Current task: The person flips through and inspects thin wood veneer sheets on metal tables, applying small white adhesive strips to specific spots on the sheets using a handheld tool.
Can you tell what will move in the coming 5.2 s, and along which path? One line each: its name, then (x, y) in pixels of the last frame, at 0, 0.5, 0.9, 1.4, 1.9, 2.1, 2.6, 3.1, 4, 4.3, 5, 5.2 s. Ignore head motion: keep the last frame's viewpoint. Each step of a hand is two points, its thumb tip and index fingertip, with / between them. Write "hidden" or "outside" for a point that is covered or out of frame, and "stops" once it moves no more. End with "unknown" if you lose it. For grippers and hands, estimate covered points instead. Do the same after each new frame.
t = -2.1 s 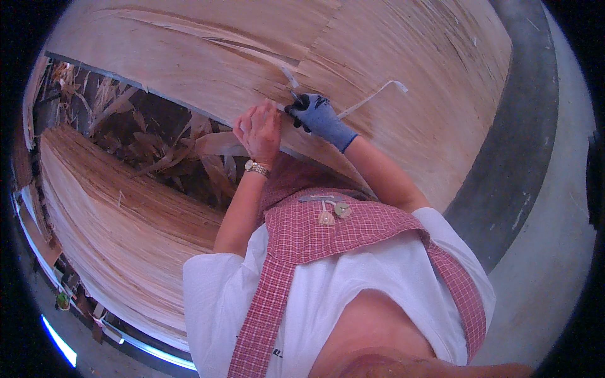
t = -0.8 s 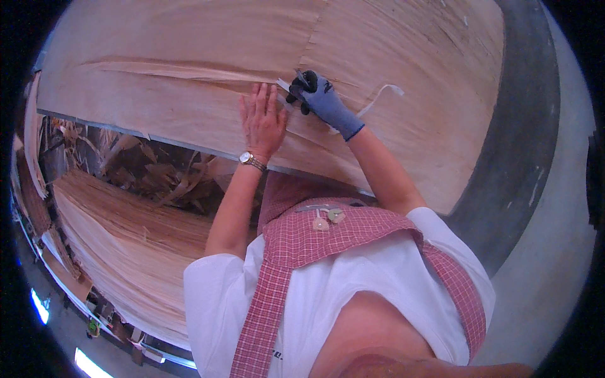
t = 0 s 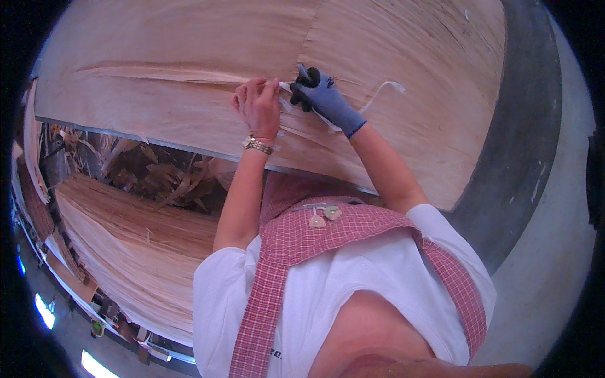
small metal knife: (304, 74) (302, 75) (301, 76) (296, 87) (351, 97) (365, 118) (412, 140) (515, 189) (367, 107) (321, 135) (262, 89) (376, 75)
white perforated tape strip: (354, 118) (355, 116) (356, 117) (358, 111) (373, 95) (344, 120) (366, 113) (525, 168) outside (329, 33) outside outside
left hand: (277, 88)/(277, 79) (277, 93)/(276, 83) (280, 106)/(284, 88) (283, 106)/(287, 88) (296, 111)/(300, 83) (309, 116)/(313, 90) stops
right hand: (294, 84)/(299, 85) (292, 86)/(299, 86) (291, 86)/(299, 87) (298, 95)/(303, 90) (332, 95)/(329, 100) (357, 99)/(348, 103) (423, 122)/(417, 120) (512, 173)/(521, 166) (356, 70)/(344, 65) (320, 108)/(308, 105) (265, 66)/(258, 65) (368, 58)/(373, 48)

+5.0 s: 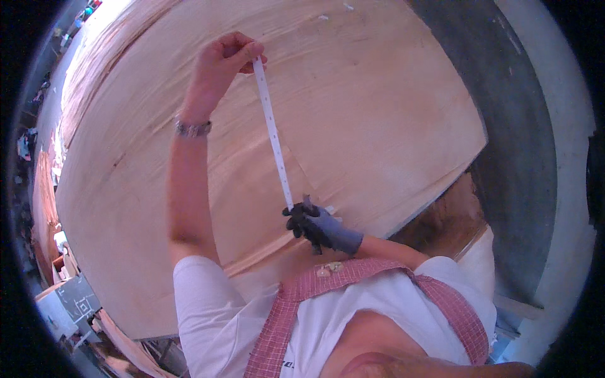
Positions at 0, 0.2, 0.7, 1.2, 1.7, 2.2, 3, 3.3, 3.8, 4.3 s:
small metal knife: (311, 223) (361, 143) (353, 14) (302, 53) (302, 55) (305, 58) (336, 89) (322, 82) (296, 126) (296, 134)
white perforated tape strip: (273, 134) (266, 75) (297, 22) (287, 77) (286, 77) (287, 78) (303, 94) (289, 80) (265, 108) (267, 114)
left hand: (257, 44)/(258, 49) outside outside/(210, 3) (242, 94)/(234, 97) (261, 99)/(245, 94) (263, 101)/(245, 90) (272, 102)/(255, 87) (269, 125)/(247, 106) (258, 122)/(247, 104) (253, 114)/(254, 101)
right hand: (299, 210)/(291, 210) (345, 138)/(340, 126) (322, 28)/(318, 34) (301, 65)/(305, 70) (300, 66)/(305, 70) (302, 70)/(309, 72) (311, 90)/(315, 97) (291, 76)/(291, 83) (276, 112)/(273, 115) (277, 119)/(275, 126)

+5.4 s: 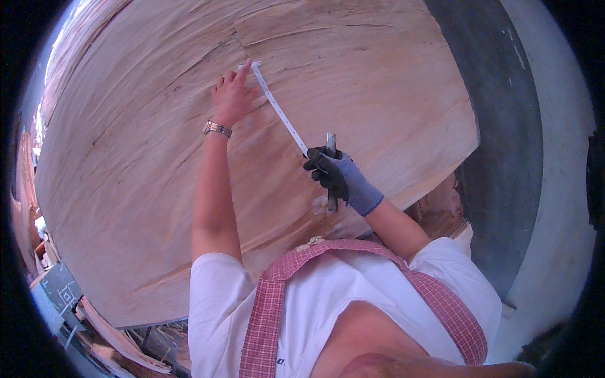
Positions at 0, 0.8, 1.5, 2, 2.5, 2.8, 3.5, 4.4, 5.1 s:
small metal knife: (332, 172) (337, 171) (340, 168) (335, 175) (338, 165) (343, 145) (328, 184) (320, 168) (351, 197)
white perforated tape strip: (282, 113) (288, 118) (289, 113) (287, 116) (293, 110) (298, 95) (284, 122) (286, 126) (262, 107)
left hand: (256, 91)/(250, 71) (261, 104)/(257, 102) (265, 103)/(251, 80) (262, 101)/(262, 85) (262, 99)/(260, 85) (262, 100)/(260, 86) (259, 100)/(265, 84) (259, 96)/(262, 81) (315, 165)/(294, 136)
right hand: (315, 153)/(310, 154) (323, 147)/(315, 146) (328, 144)/(318, 142) (321, 151)/(314, 153) (328, 132)/(316, 135) (335, 112)/(320, 114) (312, 162)/(307, 165) (309, 171)/(324, 165) (342, 194)/(348, 197)

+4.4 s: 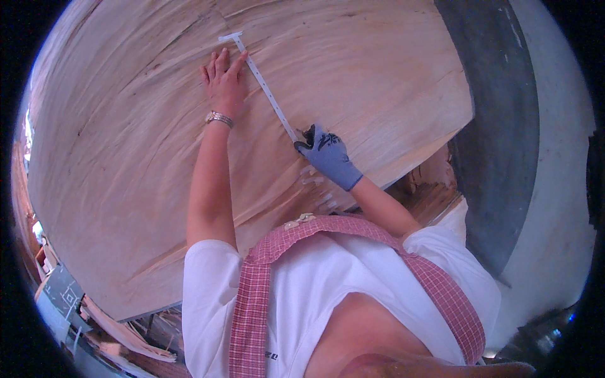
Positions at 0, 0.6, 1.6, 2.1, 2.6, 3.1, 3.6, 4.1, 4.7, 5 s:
small metal knife: (307, 138) (340, 168) (398, 164) (400, 152) (445, 158) (479, 137) (495, 62) hidden hidden hidden
white perforated tape strip: (269, 95) (232, 124) stops
left hand: (241, 68)/(244, 52) (301, 136)/(278, 107) (288, 18)/outside (304, 13)/outside (427, 91)/(427, 69) (423, 100)/(424, 80) (430, 84)/(426, 65) unknown
right hand: (296, 142)/(311, 135) (331, 165)/(337, 168) (395, 168)/(403, 150) (397, 153)/(403, 140) (443, 162)/(446, 150) (478, 139)/(480, 131) (493, 62)/(492, 57) unknown

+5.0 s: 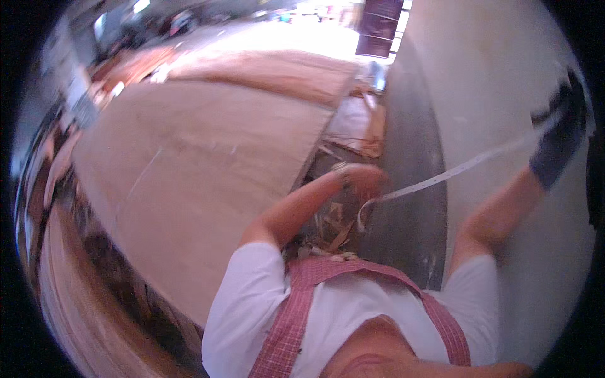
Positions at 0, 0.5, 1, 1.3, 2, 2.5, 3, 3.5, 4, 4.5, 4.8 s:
small metal knife: (574, 94) (472, 133) (359, 172) (336, 193) (340, 181) (324, 188) (337, 171) (365, 116) (370, 97) (296, 71) (268, 68)
white perforated tape strip: (452, 172) (410, 201) (353, 223) (330, 209) (325, 165) (300, 218) (336, 150) (361, 100) (335, 95) (303, 63) (270, 60)
left hand: (387, 189)/(389, 184) (493, 114)/(496, 127) (344, 167)/(343, 175) (308, 197)/(303, 199) (307, 203)/(300, 212) (296, 263)/(287, 265) (314, 215)/(309, 217) (350, 109)/(346, 108) (287, 114)/(286, 113) (299, 72)/(297, 73) (265, 68)/(259, 71)
right hand: (557, 99)/(557, 92) (484, 133)/(487, 119) (348, 178)/(350, 154) (335, 200)/(325, 194) (332, 183)/(330, 182) (319, 191)/(317, 191) (335, 173)/(329, 173) (365, 117)/(361, 119) (368, 97)/(368, 99) (298, 71)/(293, 74) (270, 69)/(268, 71)

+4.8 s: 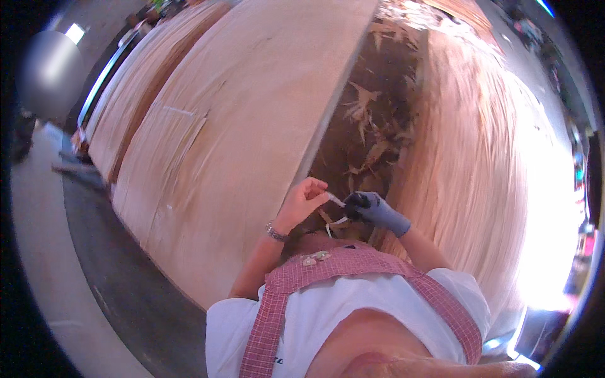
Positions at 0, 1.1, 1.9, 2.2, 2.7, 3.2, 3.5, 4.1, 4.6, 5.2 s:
small metal knife: (359, 201) (219, 73) (220, 115) (202, 104) (210, 109) (206, 103) (211, 113) (189, 95) (183, 138) (183, 125)
white perforated tape strip: (338, 210) (247, 68) (252, 104) (223, 100) (218, 111) (212, 105) (219, 114) (201, 92) (201, 132) (204, 115)
left hand: (326, 199)/(321, 187) (220, 129)/(201, 131) (220, 128)/(208, 121) (206, 125)/(193, 121) (203, 125)/(192, 125) (205, 123)/(192, 124) (204, 124)/(193, 123) (198, 138)/(185, 138) (183, 159)/(171, 166) (179, 161)/(172, 159)
right hand: (353, 209)/(348, 205) (214, 78)/(217, 81) (217, 118)/(221, 119) (197, 109)/(199, 112) (197, 114)/(200, 118) (193, 107)/(195, 111) (199, 119)/(201, 122) (179, 102)/(182, 107) (173, 145)/(175, 148) (173, 134)/(177, 137)

